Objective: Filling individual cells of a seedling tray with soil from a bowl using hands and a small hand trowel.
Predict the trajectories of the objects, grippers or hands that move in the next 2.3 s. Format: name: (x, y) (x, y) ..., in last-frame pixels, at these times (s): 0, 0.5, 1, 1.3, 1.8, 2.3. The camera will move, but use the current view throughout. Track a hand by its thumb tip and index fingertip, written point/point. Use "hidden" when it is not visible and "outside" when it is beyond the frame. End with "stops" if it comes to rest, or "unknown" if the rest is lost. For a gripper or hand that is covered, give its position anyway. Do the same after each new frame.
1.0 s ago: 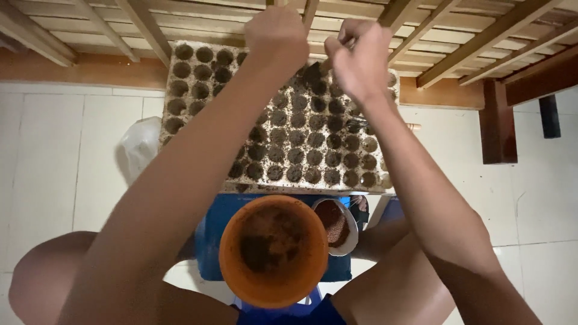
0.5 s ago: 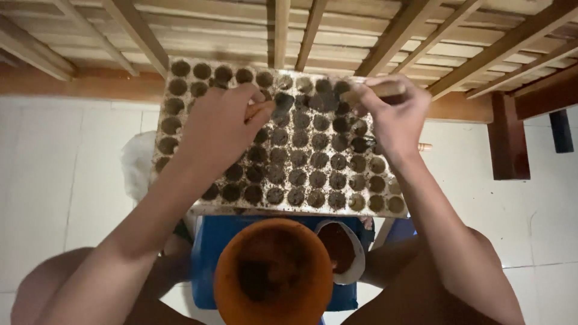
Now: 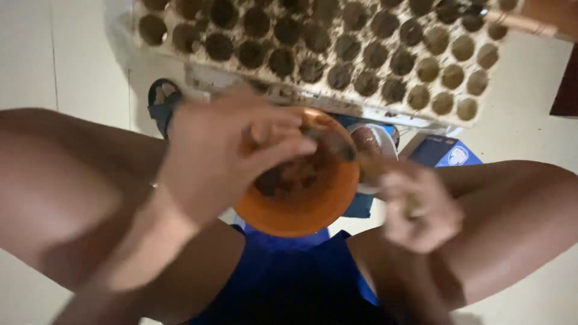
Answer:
small trowel with orange-brown wooden handle: (275, 134) (245, 180) (244, 183) (249, 188) (261, 188) (265, 196)
small trowel with light wooden handle: (366, 162) (305, 189) (288, 200) (279, 202) (323, 195) (324, 196)
left hand: (309, 138)/(298, 123) (260, 180)/(254, 163) (258, 182)/(252, 166) (262, 187)/(254, 172) (282, 189)/(269, 179) (280, 195)/(266, 188)
right hand: (401, 179)/(390, 168) (309, 213)/(304, 193) (291, 226)/(289, 205) (288, 227)/(282, 209) (317, 204)/(323, 195) (313, 200)/(314, 187)

